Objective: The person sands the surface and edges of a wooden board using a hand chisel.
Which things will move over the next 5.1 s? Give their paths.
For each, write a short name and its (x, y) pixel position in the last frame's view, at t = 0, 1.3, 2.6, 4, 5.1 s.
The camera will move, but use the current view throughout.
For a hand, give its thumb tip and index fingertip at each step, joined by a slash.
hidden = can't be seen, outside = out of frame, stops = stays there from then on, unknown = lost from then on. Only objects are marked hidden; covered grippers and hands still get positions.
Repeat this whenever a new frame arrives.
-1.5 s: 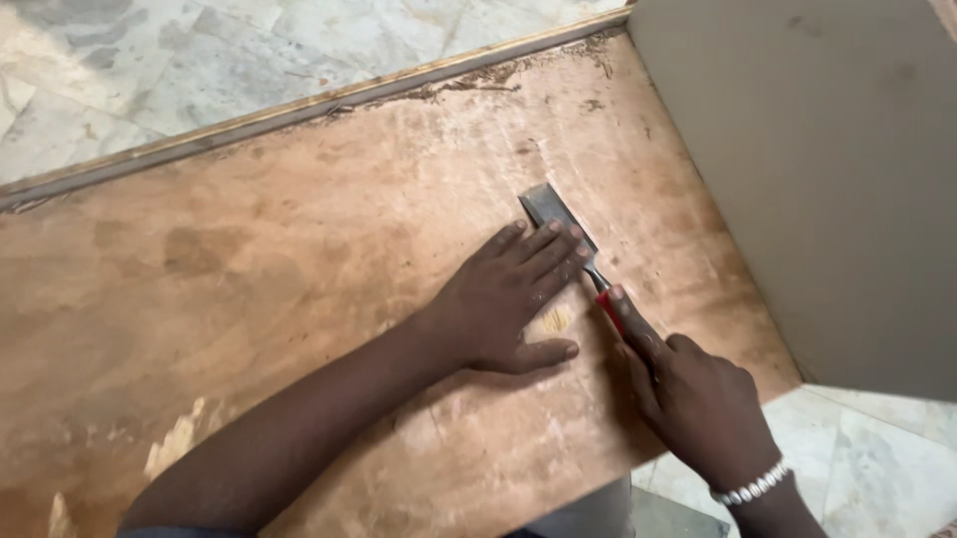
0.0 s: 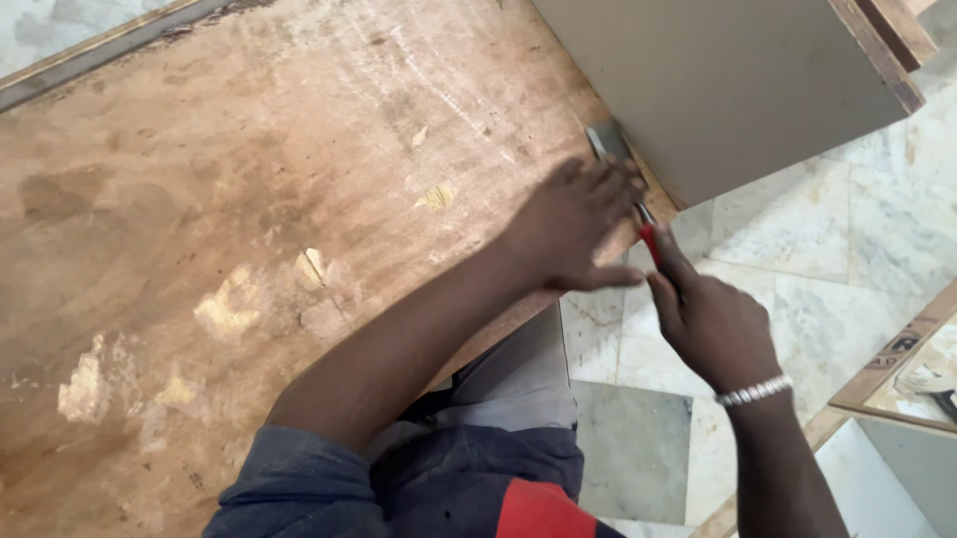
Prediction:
chisel with red and blue handle: (641, 215) (561, 74) outside outside (475, 256)
left hand: (637, 279)/(630, 173) (550, 113)/(557, 32) (493, 12)/outside (493, 11)/outside (459, 313)/(448, 223)
right hand: (649, 277)/(656, 217) (572, 133)/(574, 81) (513, 46)/outside (525, 44)/outside (509, 329)/(495, 258)

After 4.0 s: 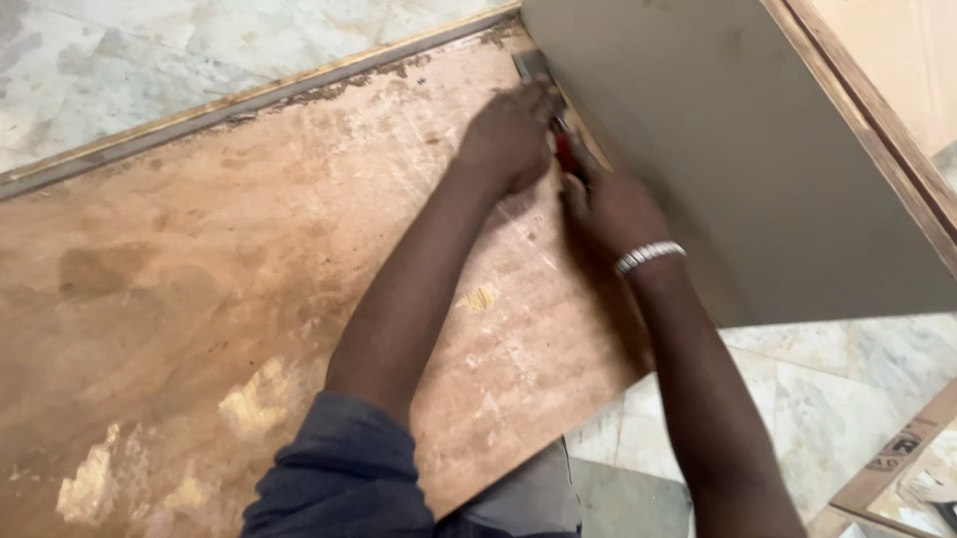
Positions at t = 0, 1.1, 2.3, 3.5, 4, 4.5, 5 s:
chisel with red and blue handle: (556, 129) (514, 394) (497, 325) (497, 297) (507, 318) (512, 310) (517, 327)
left hand: (536, 144)/(548, 86) (493, 452)/(488, 357) (490, 384)/(474, 282) (502, 359)/(478, 249) (506, 379)/(485, 260) (508, 378)/(492, 257) (513, 359)/(498, 252)
right hand: (566, 180)/(572, 128) (543, 472)/(533, 399) (528, 400)/(506, 338) (515, 369)/(500, 310) (523, 385)/(512, 324) (525, 385)/(514, 326) (526, 401)/(513, 342)

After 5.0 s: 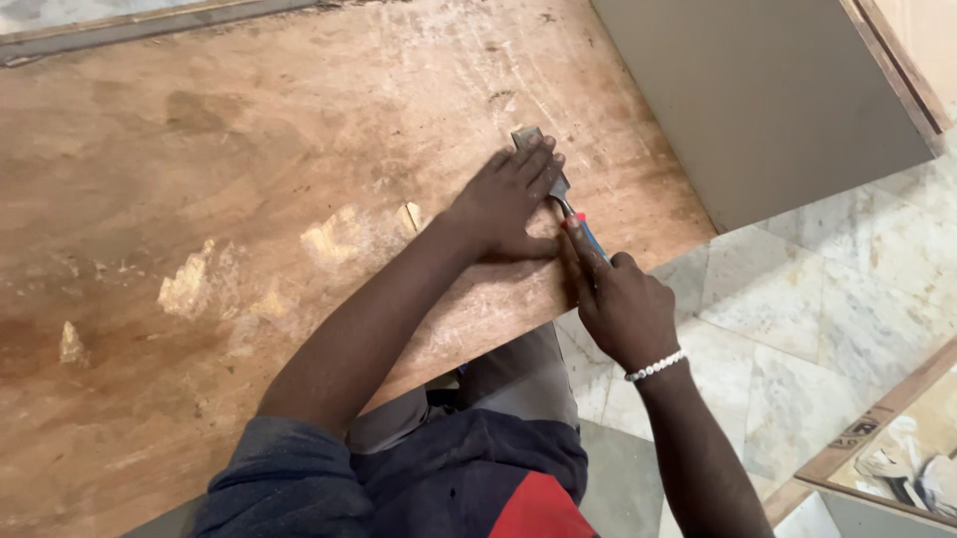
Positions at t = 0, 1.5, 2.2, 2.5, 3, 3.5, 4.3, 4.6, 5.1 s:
chisel with red and blue handle: (568, 211) (551, 207) (556, 221) (565, 210) (579, 209) (564, 147) (535, 172) (491, 254) (464, 254)
left hand: (558, 246)/(554, 151) (537, 213)/(539, 168) (537, 206)/(545, 165) (548, 198)/(556, 153) (552, 196)/(566, 158) (525, 143)/(550, 107) (494, 167)/(508, 133) (467, 288)/(455, 216) (447, 291)/(420, 212)
right hand: (573, 269)/(568, 217) (554, 270)/(548, 219) (562, 277)/(556, 225) (570, 264)/(566, 215) (588, 270)/(579, 216) (578, 199)/(569, 156) (550, 229)/(539, 178) (522, 321)/(496, 264) (491, 305)/(461, 252)

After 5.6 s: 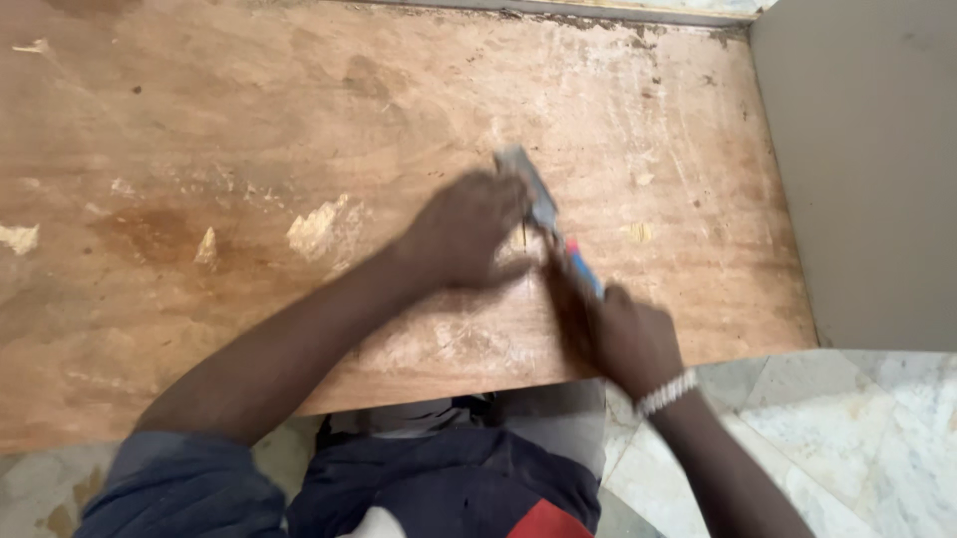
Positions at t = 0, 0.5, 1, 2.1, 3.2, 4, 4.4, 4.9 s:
chisel with red and blue handle: (558, 238) (558, 193) (560, 135) (566, 220) (539, 212) (509, 128) (524, 178) (537, 181)
left hand: (525, 262)/(518, 193) (541, 229)/(530, 154) (546, 176)/(535, 113) (540, 256)/(523, 179) (508, 233)/(494, 152) (496, 160)/(466, 66) (485, 193)/(476, 112) (416, 228)/(424, 169)
right hand: (568, 289)/(571, 247) (577, 263)/(563, 203) (575, 204)/(566, 154) (584, 277)/(565, 216) (565, 286)/(545, 224) (533, 203)/(514, 144) (537, 234)/(520, 173) (553, 233)/(537, 181)

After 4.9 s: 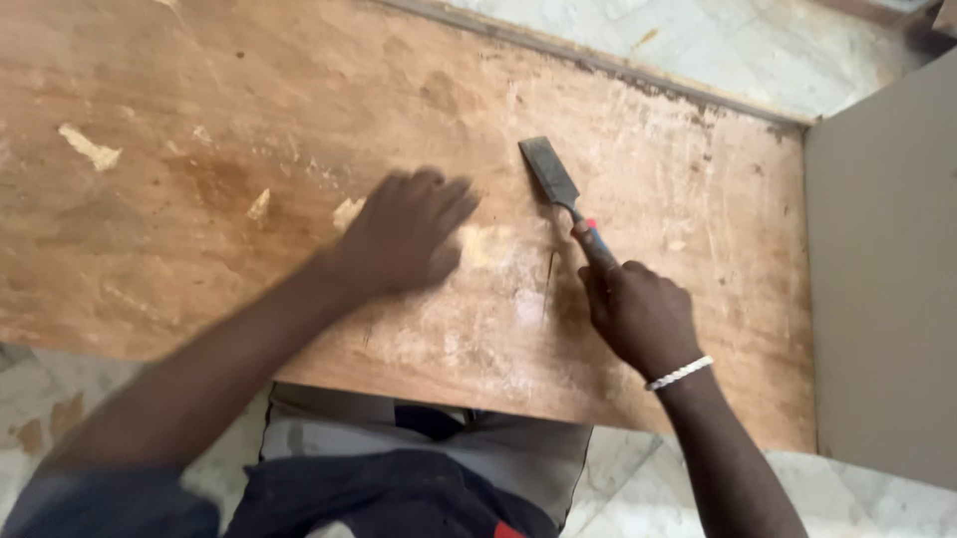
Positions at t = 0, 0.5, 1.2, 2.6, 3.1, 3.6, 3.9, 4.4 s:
chisel with red and blue handle: (577, 217) (549, 195) (595, 192) (348, 274) (331, 278) (331, 285) (335, 283) (276, 304)
left hand: (456, 242)/(472, 189) (468, 340)/(458, 253) (208, 342)/(161, 292) (166, 323)/(148, 282) (170, 322)/(157, 286) (179, 324)/(162, 288) (187, 323)/(164, 286) (270, 366)/(228, 269)
right hand: (585, 268)/(577, 216) (555, 251)/(551, 191) (611, 255)/(621, 219) (400, 338)/(366, 279) (381, 348)/(345, 285) (375, 360)/(338, 295) (386, 364)/(352, 292) (330, 379)/(290, 329)

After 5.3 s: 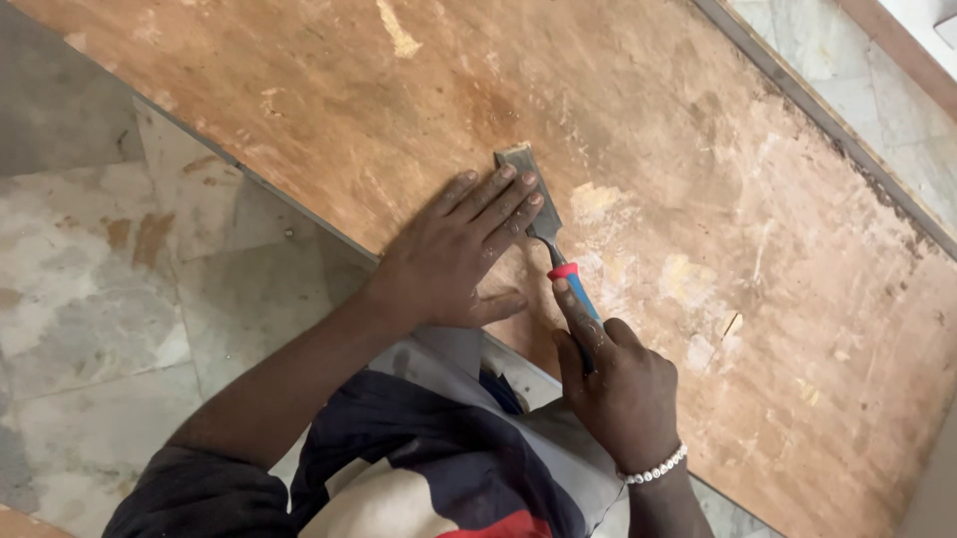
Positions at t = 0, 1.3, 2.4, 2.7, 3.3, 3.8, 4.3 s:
chisel with red and blue handle: (558, 259) (546, 257) (541, 255) (555, 275) (570, 247) stops
left hand: (524, 303)/(533, 195) (525, 319)/(532, 208) (521, 291)/(526, 171) (533, 319)/(535, 194) (545, 290)/(550, 178) (554, 284)/(550, 171) (545, 283)/(551, 176)
right hand: (561, 339)/(563, 283) (552, 342)/(551, 286) (544, 325)/(542, 273) (554, 350)/(556, 291) (567, 329)/(570, 272) (560, 325)/(564, 270) (571, 347)/(591, 280)

